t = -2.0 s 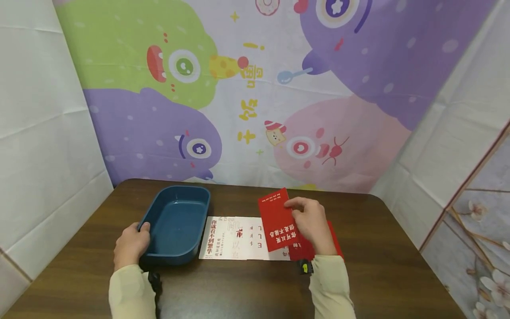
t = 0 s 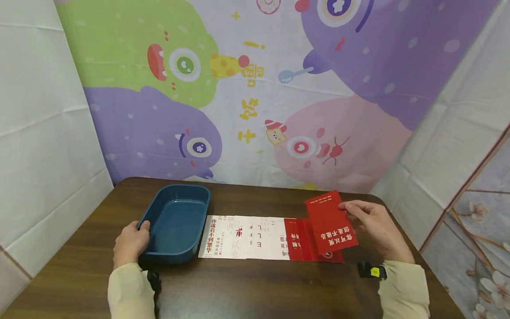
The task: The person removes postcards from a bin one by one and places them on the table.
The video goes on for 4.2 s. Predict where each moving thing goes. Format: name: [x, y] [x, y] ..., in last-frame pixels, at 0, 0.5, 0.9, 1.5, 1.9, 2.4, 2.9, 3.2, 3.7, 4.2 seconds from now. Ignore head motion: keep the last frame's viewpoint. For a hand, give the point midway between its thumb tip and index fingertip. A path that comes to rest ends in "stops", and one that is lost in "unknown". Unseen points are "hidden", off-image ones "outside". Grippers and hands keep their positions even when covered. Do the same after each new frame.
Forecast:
red postcard with two lines of white text: [331, 223] [339, 222] [340, 225] [337, 230] [336, 233] [335, 235] [333, 236] [332, 237] stops
right hand: [335, 203] [343, 203] [344, 205] [341, 209] [339, 213] [337, 215] [336, 216] [335, 217] [334, 220] [334, 222]

